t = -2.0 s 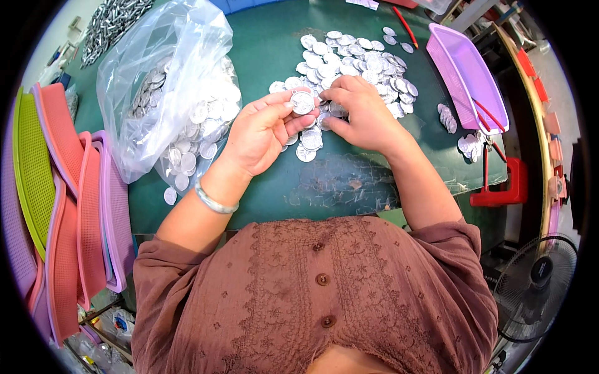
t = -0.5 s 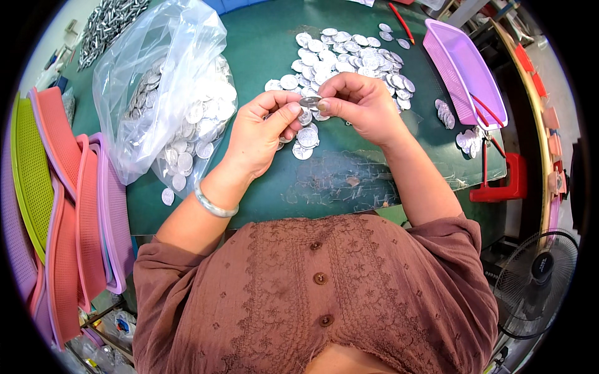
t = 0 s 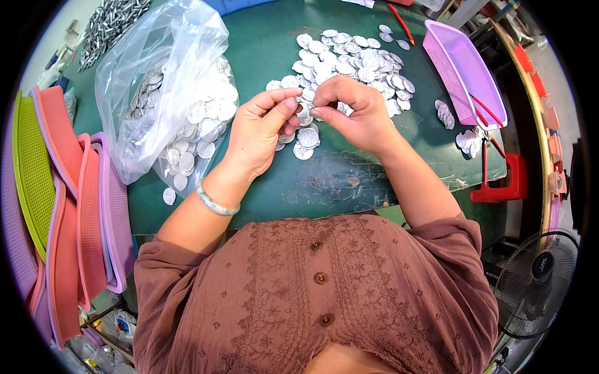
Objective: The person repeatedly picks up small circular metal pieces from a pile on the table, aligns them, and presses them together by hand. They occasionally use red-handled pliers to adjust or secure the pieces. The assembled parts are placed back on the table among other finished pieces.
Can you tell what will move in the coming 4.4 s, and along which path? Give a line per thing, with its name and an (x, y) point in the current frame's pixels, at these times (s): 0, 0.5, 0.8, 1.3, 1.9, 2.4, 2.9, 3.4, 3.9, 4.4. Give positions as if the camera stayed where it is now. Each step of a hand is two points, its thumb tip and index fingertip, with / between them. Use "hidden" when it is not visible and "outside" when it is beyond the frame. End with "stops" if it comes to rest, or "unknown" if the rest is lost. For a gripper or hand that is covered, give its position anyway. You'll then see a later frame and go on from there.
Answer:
silver metal disc: (305, 103) (305, 98) (305, 98) (305, 99) (304, 105) (309, 102) (309, 105) (307, 110) (304, 111) (397, 141)
left hand: (292, 102)/(299, 91) (303, 106)/(306, 88) (301, 107)/(307, 88) (299, 107)/(308, 89) (293, 106)/(310, 96) (295, 104)/(310, 107) (295, 103)/(309, 112) (292, 103)/(296, 115) (290, 103)/(295, 114) (253, 75)/(313, 86)
right hand: (317, 112)/(322, 107) (313, 114)/(318, 107) (312, 116)/(316, 109) (311, 117)/(313, 111) (308, 116)/(309, 91) (311, 114)/(315, 92) (310, 117)/(315, 96) (307, 121)/(314, 101) (304, 124)/(314, 105) (393, 151)/(404, 138)

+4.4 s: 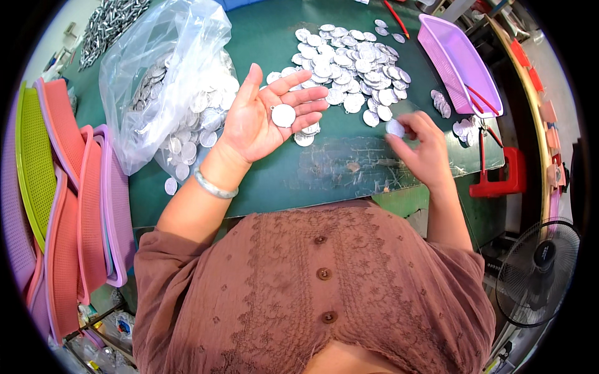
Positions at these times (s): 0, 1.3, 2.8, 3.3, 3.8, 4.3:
small stack of silver metal discs: (283, 115) (287, 130) hidden (293, 132) stops
silver metal disc: (395, 129) (395, 148) stops
silver metal disc: (353, 104) (352, 104) (329, 107) (315, 108) hidden hidden
silver metal disc: hidden hidden hidden hidden (335, 97) (319, 105)
left hand: (255, 64)/(312, 75) (304, 104)/(317, 107) (316, 111)/(322, 100) (304, 100)/(320, 97) (300, 100)/(311, 101) (308, 104)/(311, 106)
right hand: (392, 139)/(402, 126) (359, 107)/(354, 96) (337, 122)/(337, 110) (336, 120)/(335, 106) (343, 106)/(340, 88) (333, 115)/(326, 94)

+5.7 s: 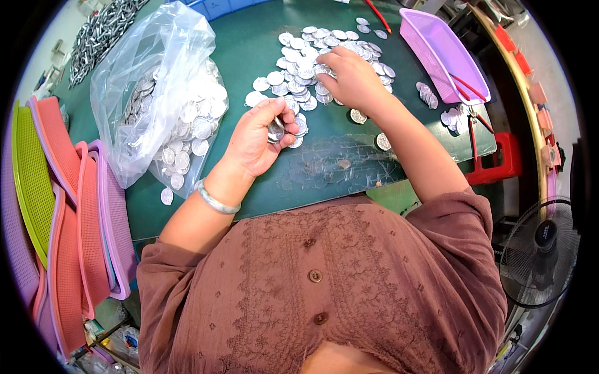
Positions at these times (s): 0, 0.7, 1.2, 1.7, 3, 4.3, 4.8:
silver metal disc: hidden (303, 77) (298, 87) (297, 97) (280, 93) hidden hidden
left hand: (278, 100)/(287, 108) (282, 108)/(291, 105) (284, 101)/(292, 100) (283, 101)/(291, 95) (276, 98)/(283, 88) (294, 114)/(295, 116) (287, 108)/(292, 95)
right hand: (321, 77)/(320, 66) (315, 75)/(306, 68) (304, 81)/(304, 77) (312, 99)/(308, 90) (313, 107)/(308, 100) (316, 107)/(311, 83) (313, 113)/(311, 100)

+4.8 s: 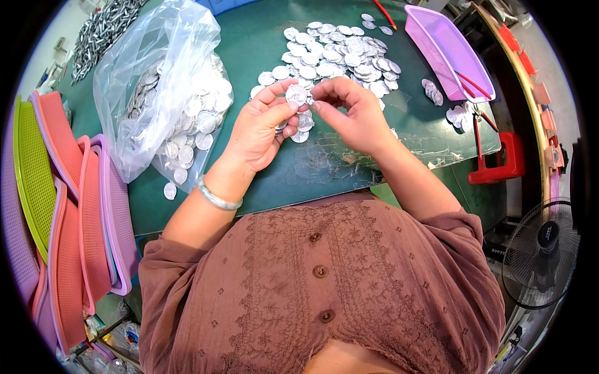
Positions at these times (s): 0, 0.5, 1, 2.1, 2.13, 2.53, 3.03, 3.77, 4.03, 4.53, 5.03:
small stack of silver metal discs: (280, 126) (286, 129) (286, 132) (283, 126) (282, 124) (264, 114) (268, 121) (272, 118) (270, 116) (283, 126) (279, 121)
silver metal disc: (297, 95) (299, 99) (309, 108) (300, 100) (297, 95) (270, 99) hidden hidden hidden hidden hidden
silver metal disc: hidden hidden hidden hidden hidden (304, 120) (309, 107) (312, 101) (311, 101) (311, 98) (287, 111)
left hand: (292, 102)/(297, 89) (293, 101)/(303, 108) (299, 104)/(305, 107) (287, 98)/(299, 94) (285, 96)/(297, 93) (259, 85)/(271, 90) (279, 98)/(284, 94) (302, 110)/(302, 104) (297, 104)/(301, 99) (285, 97)/(302, 100) (275, 88)/(302, 93)
right hand: (319, 107)/(317, 94) (317, 105)/(313, 100) (321, 99)/(317, 101) (318, 109)/(313, 101) (318, 109)/(313, 100) (310, 130)/(311, 114) (318, 110)/(321, 105) (321, 107)/(318, 102) (322, 107)/(316, 105) (323, 101)/(319, 102) (325, 107)/(320, 100)

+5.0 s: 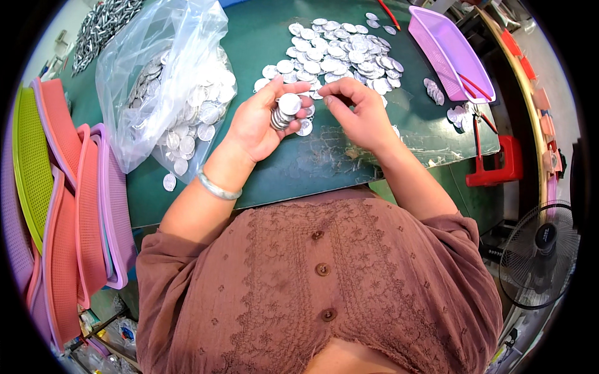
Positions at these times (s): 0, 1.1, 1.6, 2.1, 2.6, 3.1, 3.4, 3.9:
small stack of silver metal discs: (283, 114) hidden hidden (283, 113) (263, 104) (266, 112) (280, 122) (285, 119)
silver metal disc: hidden (300, 96) (308, 85) (303, 91) hidden hidden hidden hidden
left hand: (280, 81)/(306, 87) (291, 92)/(293, 93) (296, 91)/(300, 84) (288, 84)/(303, 81) (265, 80)/(274, 72) (274, 79)/(281, 81) (298, 96)/(303, 96) (292, 91)/(302, 86)
right hand: (329, 101)/(323, 94) (311, 104)/(302, 83) (320, 95)/(318, 87) (323, 96)/(319, 89) (308, 94)/(301, 80) (308, 100)/(308, 93) (317, 94)/(315, 85) (316, 101)/(315, 97)

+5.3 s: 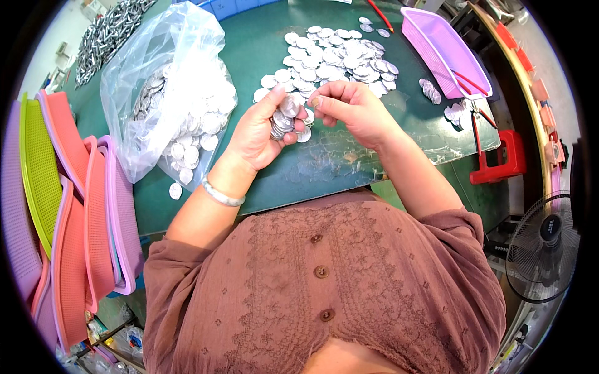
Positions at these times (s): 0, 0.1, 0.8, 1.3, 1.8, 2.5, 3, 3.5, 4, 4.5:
silver metal disc: hidden hidden hidden (304, 80) (295, 85) (257, 105) (271, 118) (267, 117) (262, 116) hidden
left hand: (279, 88)/(295, 100) (268, 84)/(281, 95) (164, 39)/(165, 35) (293, 82)/(296, 78) (282, 86)/(287, 77) (255, 83)/(266, 84) (280, 90)/(290, 94) (283, 90)/(287, 86) (267, 87)/(275, 91) (291, 94)/(295, 96)
right hand: (316, 104)/(312, 104) (319, 100)/(316, 101) (315, 78)/(313, 75) (317, 75)/(311, 75) (311, 86)/(302, 83) (303, 89)/(305, 79) (305, 93)/(299, 89) (312, 91)/(306, 86) (319, 98)/(311, 87) (311, 109)/(310, 102)

